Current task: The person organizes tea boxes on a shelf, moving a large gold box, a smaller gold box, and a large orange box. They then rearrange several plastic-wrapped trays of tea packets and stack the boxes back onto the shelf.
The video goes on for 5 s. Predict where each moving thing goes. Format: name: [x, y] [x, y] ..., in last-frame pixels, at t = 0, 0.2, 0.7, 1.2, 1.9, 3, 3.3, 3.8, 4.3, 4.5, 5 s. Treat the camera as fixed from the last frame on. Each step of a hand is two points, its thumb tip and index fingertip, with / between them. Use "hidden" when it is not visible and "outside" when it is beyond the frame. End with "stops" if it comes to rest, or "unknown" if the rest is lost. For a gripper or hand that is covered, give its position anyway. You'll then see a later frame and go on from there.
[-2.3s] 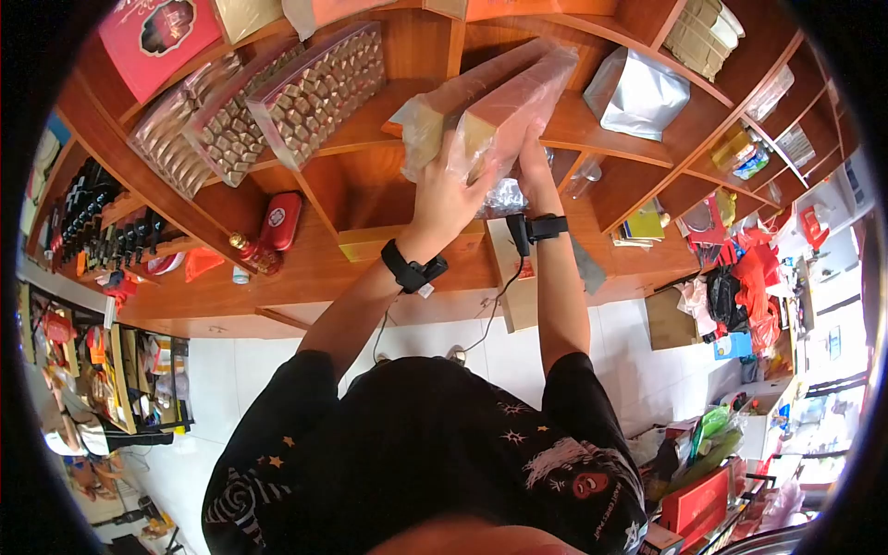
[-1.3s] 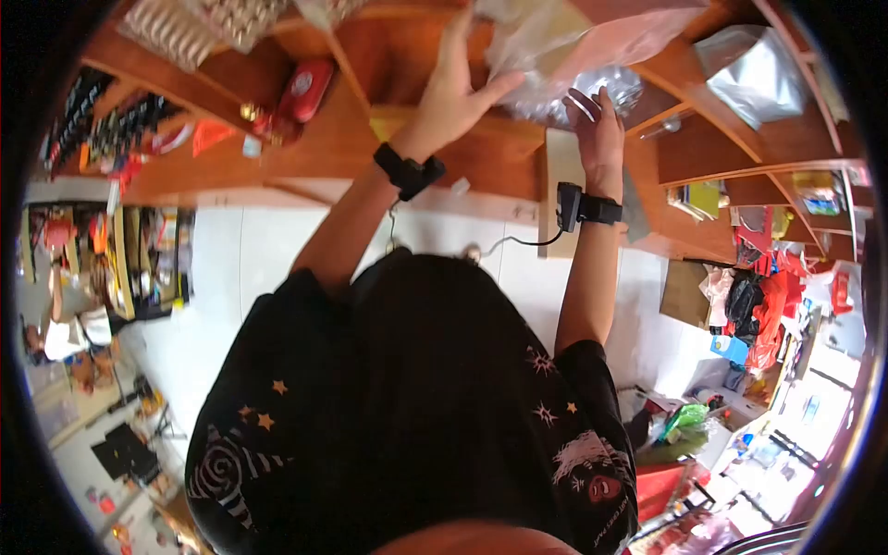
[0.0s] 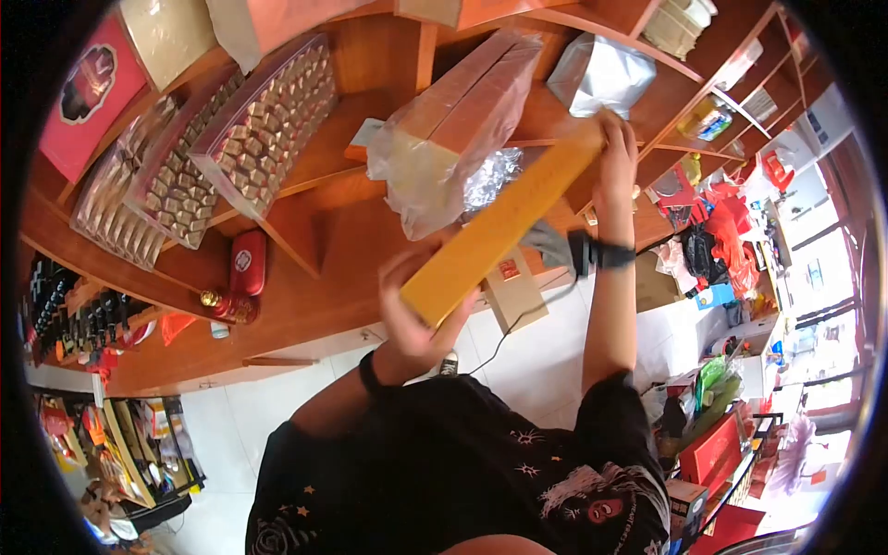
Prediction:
slim yellow box: [502, 222] [532, 152] [507, 132] [505, 128] [511, 115] stops
large gold box with red emblem: [512, 287] [512, 287] [512, 287] [512, 287] [512, 287] [466, 337] [373, 355] [261, 376] [212, 315] [221, 294] [232, 283]
left hand: [475, 290]/[444, 257] [529, 209]/[486, 173] [517, 219]/[488, 196] [491, 185]/[404, 140] [404, 255]/[360, 216] [392, 336]/[382, 311] [304, 367]/[292, 348] [214, 444]/[192, 410] [131, 385]/[123, 347] [114, 374]/[113, 328] [108, 367]/[107, 324]
right hand: [609, 122]/[602, 109] [577, 64]/[567, 57] [563, 54]/[560, 53] [558, 53]/[555, 52] [570, 206]/[573, 200] [540, 314]/[536, 295] [451, 302]/[450, 280] [375, 279]/[364, 257] [421, 267]/[414, 193] [467, 248]/[444, 177] [472, 215]/[442, 161]

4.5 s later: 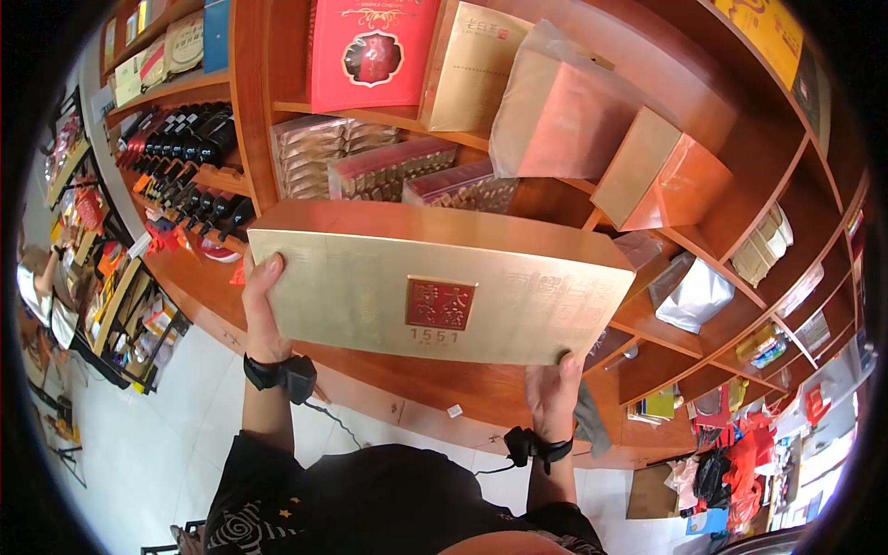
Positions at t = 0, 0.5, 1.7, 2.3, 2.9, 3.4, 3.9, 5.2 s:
large gold box with red emblem: [437, 287] [457, 288] [284, 260] [250, 262] [260, 258] [266, 249] [274, 253] [293, 252]
left hand: [264, 254]/[281, 231] [276, 247]/[287, 224] [174, 309]/[179, 288] [164, 304]/[167, 287] [166, 307]/[170, 291] [173, 308]/[178, 289] [175, 314]/[178, 293] [191, 302]/[197, 288]
right hand: [567, 359]/[567, 315] [580, 341]/[572, 304] [649, 219]/[592, 193] [662, 226]/[615, 194] [646, 215]/[610, 187] [555, 175]/[505, 161] [566, 168]/[512, 150] [520, 184]/[476, 175]

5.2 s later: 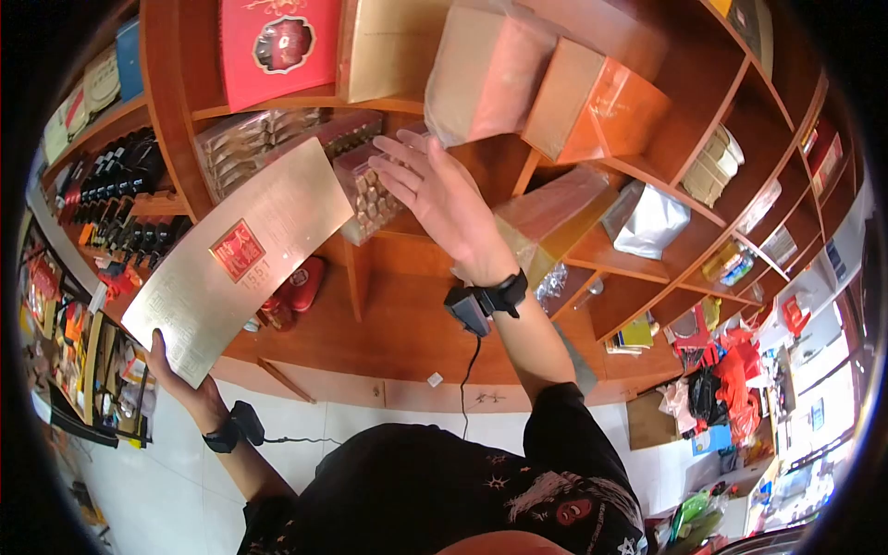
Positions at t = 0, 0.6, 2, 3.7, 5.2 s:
large gold box with red emblem: [236, 257] [218, 262] [612, 284] [544, 306] [450, 297]
left hand: [151, 337]/[154, 321] [142, 344]/[144, 325] [529, 289]/[522, 216] [310, 349]/[382, 286] [329, 359]/[324, 317]
right hand: [447, 135]/[401, 137] [488, 130]/[431, 125] [662, 320]/[639, 281] [606, 318]/[598, 305] [519, 324]/[494, 288]

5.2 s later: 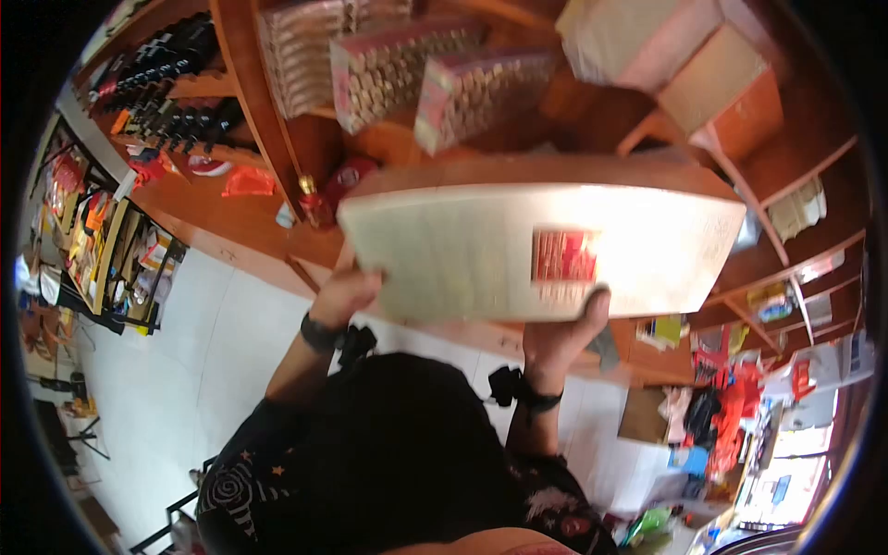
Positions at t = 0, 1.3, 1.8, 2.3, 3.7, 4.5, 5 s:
large gold box with red emblem: [541, 243] outside outside outside stops
shiny orange box: [721, 90] [721, 90] [721, 90] [721, 90] [769, 28] outside outside
large plastic-wrapped orange box: [641, 42] [641, 42] [641, 42] [647, 24] [650, 48] [650, 48] [664, 46]
left hand: [378, 279]/[378, 228] outside outside [634, 35]/outside unknown
right hand: [607, 297]/[583, 246] [513, 229]/[495, 199] [523, 285]/[505, 272] [684, 252]/[652, 217] [793, 55]/[727, 10] [751, 32]/[734, 32] [753, 43]/[733, 36]

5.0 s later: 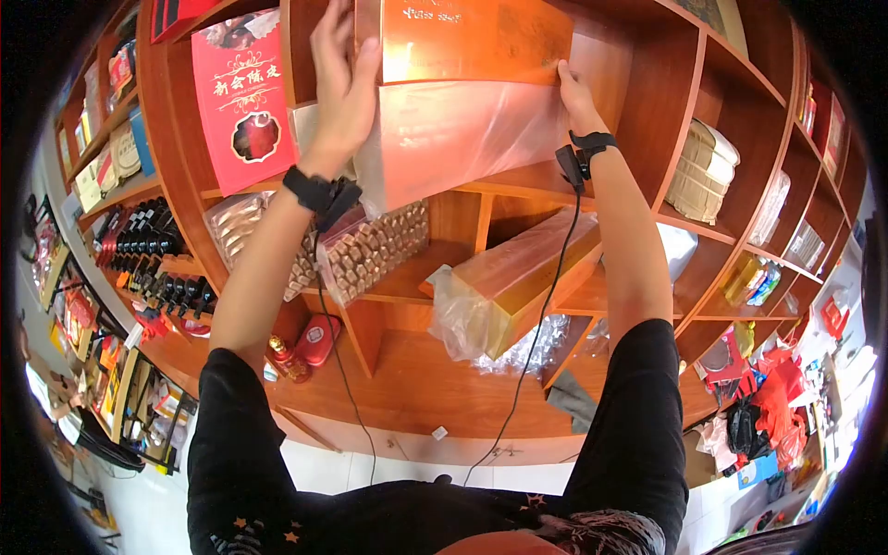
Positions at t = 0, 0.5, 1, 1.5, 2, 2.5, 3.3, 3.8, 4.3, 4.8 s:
large gold box with red emblem: [305, 128] [305, 128] [305, 128] [305, 128] [305, 128] [305, 128] [305, 128] [305, 128] [368, 142] [315, 171]
flat gold box with calligraphy: [404, 111] [404, 111] [404, 111] [404, 111] [404, 111] [401, 130] [300, 303] [430, 384] [470, 416] [510, 394]
shiny orange box: [465, 42] [472, 42] [525, 50] [540, 48] [544, 60] [530, 68] stops
large plastic-wrapped orange box: [458, 139] [469, 139] [520, 144] stops
left hand: [380, 37]/[350, 2] [386, 81]/[365, 27] [460, 75]/[432, 15] [483, 78]/[461, 20] [414, 106]/[350, 72] [387, 129]/[371, 120] [206, 371]/[208, 353] [289, 187]/[261, 161] [328, 153]/[303, 139] [255, 191]/[240, 173]
right hand: [564, 59]/[553, 66] [568, 62]/[560, 74] [611, 78]/[602, 87] [620, 84]/[608, 89] [608, 86]/[627, 86] [416, 298]/[414, 249] [343, 408]/[340, 355] [474, 435]/[470, 436] [522, 456]/[528, 442] [562, 441]/[558, 414]

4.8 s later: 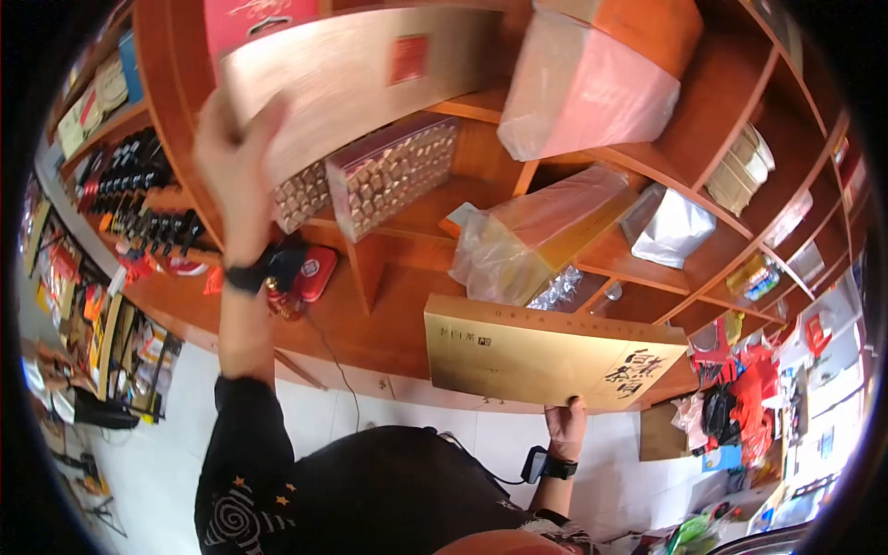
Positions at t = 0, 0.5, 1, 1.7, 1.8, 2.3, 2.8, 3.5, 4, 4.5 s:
large gold box with red emblem: [361, 80] [229, 162] [219, 141] [152, 189] [149, 192] [258, 191] [501, 396] [464, 351] [471, 351] [501, 362]
flat gold box with calligraphy: [552, 357] [583, 367] [555, 383] [479, 349] [478, 350] [498, 347] stops
left hand: [277, 100]/[256, 78] [91, 354]/[88, 327] [91, 306]/[89, 265] [74, 329]/[73, 286] [72, 325]/[74, 283] [114, 283]/[118, 239] [425, 404]/[421, 346] [429, 362]/[422, 335] [414, 354]/[428, 331] [612, 41]/[560, 5]
right hand: [577, 403]/[572, 374] [630, 370]/[613, 350] [585, 399]/[573, 384] [492, 364]/[482, 359] [486, 365]/[480, 363] [495, 372]/[483, 379] [620, 410]/[609, 395] [529, 353]/[525, 345] [547, 355]/[548, 350] [711, 92]/[711, 92]

